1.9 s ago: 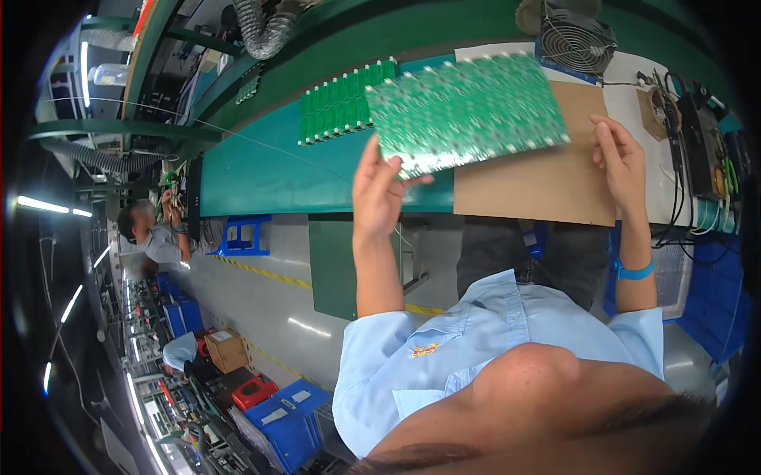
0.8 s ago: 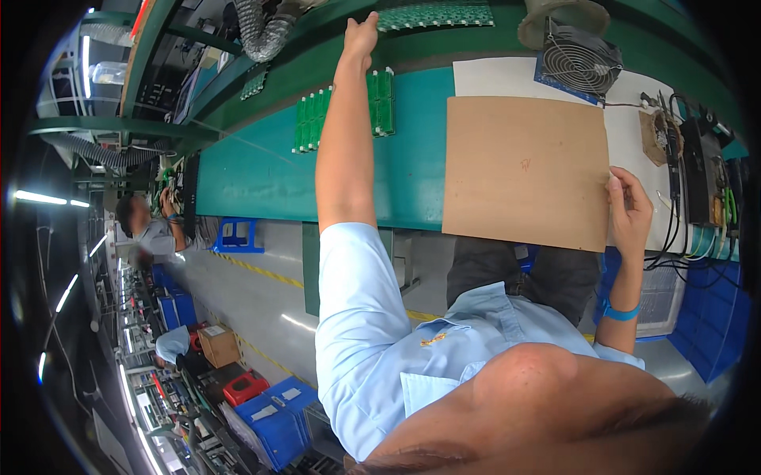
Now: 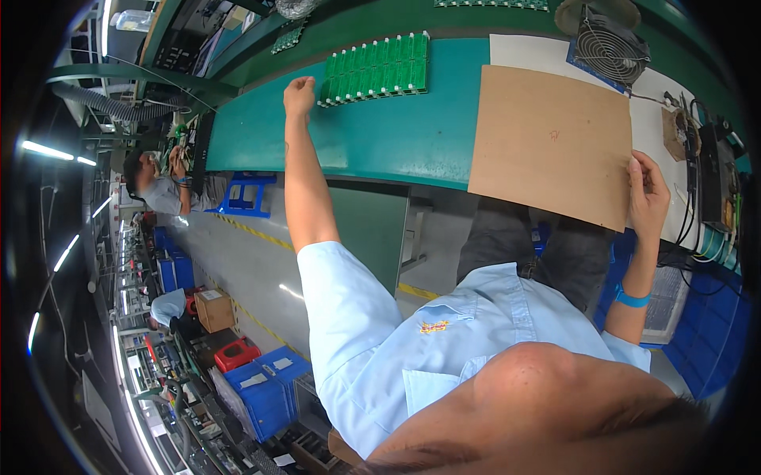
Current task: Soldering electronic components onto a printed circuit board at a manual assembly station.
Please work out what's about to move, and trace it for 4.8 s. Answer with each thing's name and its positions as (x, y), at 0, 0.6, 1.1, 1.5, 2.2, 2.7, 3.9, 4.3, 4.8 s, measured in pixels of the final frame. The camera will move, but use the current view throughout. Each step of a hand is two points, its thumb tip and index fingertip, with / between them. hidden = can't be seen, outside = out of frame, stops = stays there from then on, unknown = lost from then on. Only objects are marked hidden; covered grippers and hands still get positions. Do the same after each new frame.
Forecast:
green circuit board panel: (375, 68) (375, 68) (375, 69) (364, 78) (348, 90) (346, 86) (379, 64) (391, 110) (378, 129)
thin solder wire: (196, 99) (214, 80) hidden hidden hidden hidden hidden hidden hidden
left hand: (311, 78)/(308, 81) (325, 80)/(323, 87) (324, 87)/(323, 95) (305, 112)/(306, 120) (294, 115)/(300, 121) (290, 109)/(298, 113) (300, 83)/(309, 81) (306, 133)/(315, 130) (311, 149)/(317, 147)
right hand: (630, 164)/(630, 154) (634, 166)/(633, 157) (642, 162)/(639, 153) (648, 164)/(646, 152) (647, 161)/(645, 151) unknown

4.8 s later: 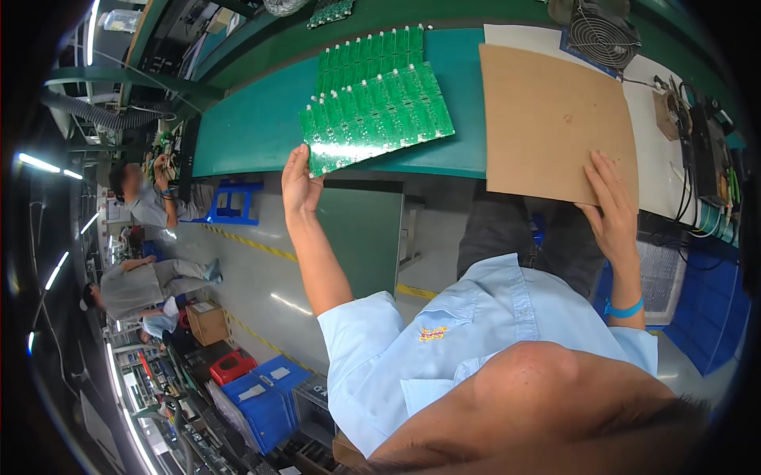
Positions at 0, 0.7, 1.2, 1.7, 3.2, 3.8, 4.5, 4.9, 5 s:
green circuit board panel: (377, 118) (383, 110) (389, 124) (396, 125) (455, 141) (490, 153) stops
brown cardboard sheet: (561, 126) (561, 135) (535, 109) stops
thin solder wire: hidden hidden (280, 92) (290, 68) hidden (305, 95) (303, 88) (297, 104) (295, 106)
left hand: (302, 147)/(308, 144) (304, 140)/(310, 139) (309, 151)/(316, 150) (318, 154)/(322, 155) (377, 147)/(384, 146) (408, 160)/(410, 162) stops
right hand: (581, 201)/(587, 167) (582, 210)/(588, 180) (519, 128)/(507, 102) (429, 15)/(426, 4) (571, 87)/(563, 75) (577, 117)/(573, 111) (573, 119)/(569, 115) stops

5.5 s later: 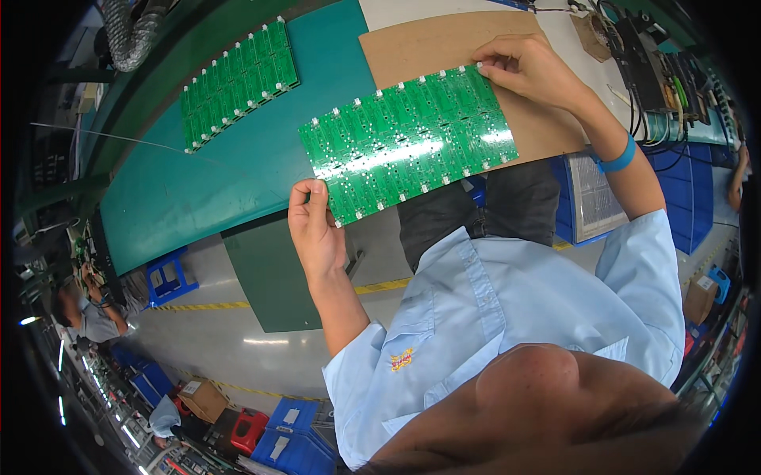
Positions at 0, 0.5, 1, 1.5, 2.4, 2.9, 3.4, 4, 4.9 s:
green circuit board panel: (409, 141) (393, 133) (301, 104) (250, 111) (276, 112) (399, 121) (428, 109) (430, 103) (424, 112)
brown cardboard sheet: (461, 56) (461, 56) (461, 56) (479, 98) (528, 65) (599, 57) (581, 76) (559, 77) (522, 94)
thin solder wire: (172, 148) (142, 146) (113, 145) (88, 171) hidden hidden (156, 150) (160, 131) (185, 121)
left hand: (317, 186)/(321, 184) (294, 188)/(300, 187) (233, 192)/(243, 180) (205, 202)/(216, 190) (218, 202)/(229, 189) (302, 182)/(308, 179) (340, 160)/(341, 160) (348, 148)/(352, 151) (353, 148)/(359, 150)
right hand: (489, 69)/(483, 63) (528, 98)/(523, 85) (456, 172)/(462, 135) (477, 173)/(480, 146) (577, 156)/(594, 127) (619, 146)/(610, 141) (608, 152)/(603, 122) (583, 155)/(579, 113) (548, 157)/(546, 124)

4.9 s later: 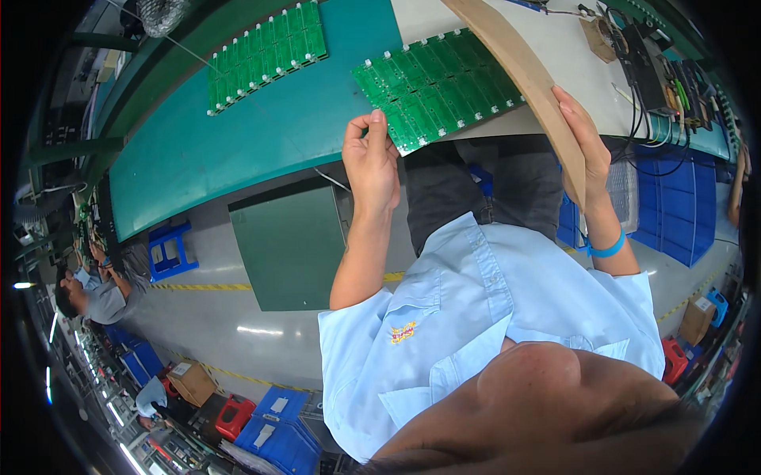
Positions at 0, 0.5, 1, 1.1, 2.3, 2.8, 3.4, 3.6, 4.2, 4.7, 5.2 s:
green circuit board panel: (442, 88) (437, 89) (443, 86) (443, 87) hidden hidden hidden hidden hidden (554, 49) (523, 78)
brown cardboard sheet: (533, 83) (519, 90) (541, 82) (531, 82) (460, 102) (452, 99) (443, 98) (443, 99) (381, 37) (564, 93) (535, 108)
thin solder wire: (220, 71) (244, 113) (261, 103) (254, 100) (183, 104) (167, 91) (152, 108) (145, 98) (142, 77) (222, 51) (368, 174)
left hand: (374, 113)/(379, 118) (376, 114)/(381, 118) (377, 114)/(382, 118) (378, 113)/(382, 117) (344, 125)/(375, 115) (365, 122)/(390, 105) (372, 128)/(398, 106) (367, 132)/(393, 108) (325, 95)/(356, 59) (534, 125)/(508, 66) (516, 145)/(503, 99)
right hand: (554, 136)/(553, 104) (547, 137)/(546, 107) (558, 134)/(554, 102) (552, 134)/(549, 103) (503, 168)/(492, 133) (499, 171)/(492, 132) (495, 169)/(495, 131) (496, 170)/(495, 133) (465, 152)/(488, 101) (527, 159)/(531, 118) (525, 161)/(521, 133)

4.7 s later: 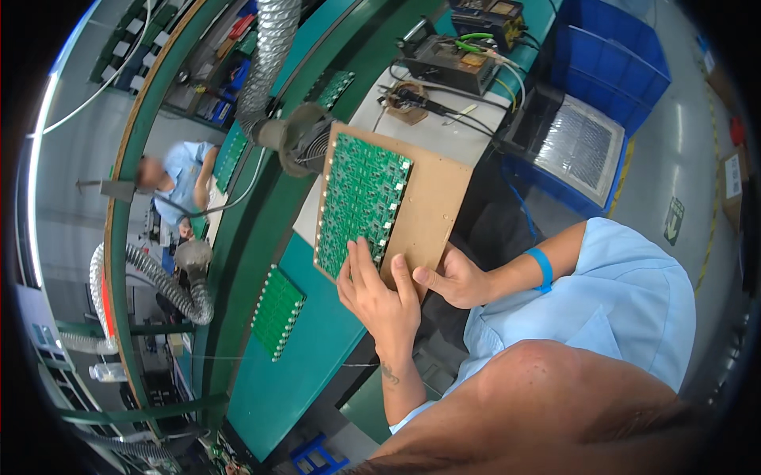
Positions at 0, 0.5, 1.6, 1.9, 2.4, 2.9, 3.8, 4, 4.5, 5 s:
green circuit board panel: (363, 204) (390, 218) (384, 219) (383, 221) (380, 216) (382, 211) (380, 210) (381, 213) (380, 219) (383, 223)
brown cardboard sheet: (398, 214) (415, 224) (397, 222) stops
thin solder wire: (244, 359) (353, 356) (319, 355) (349, 353) (354, 350) hidden hidden hidden hidden hidden
left hand: (397, 260)/(358, 244) (429, 257)/(396, 242) (423, 252)/(392, 236) (422, 254)/(395, 237) (412, 249)/(389, 239) (391, 242)/(369, 220) unknown
right hand: (414, 281)/(399, 253) (438, 264)/(424, 248) (446, 278)/(443, 280) (445, 280)/(442, 282) (429, 213)/(427, 212) (403, 178)/(410, 179) stops

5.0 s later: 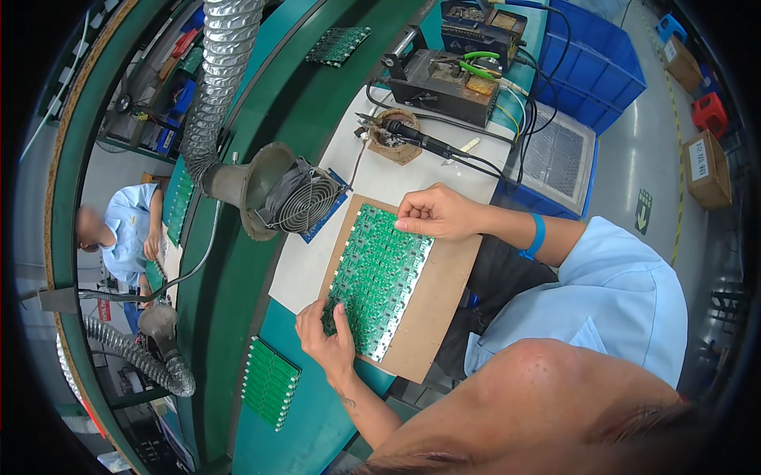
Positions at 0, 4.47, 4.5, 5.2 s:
green circuit board panel: (377, 280) (379, 282) (379, 284) (363, 309)

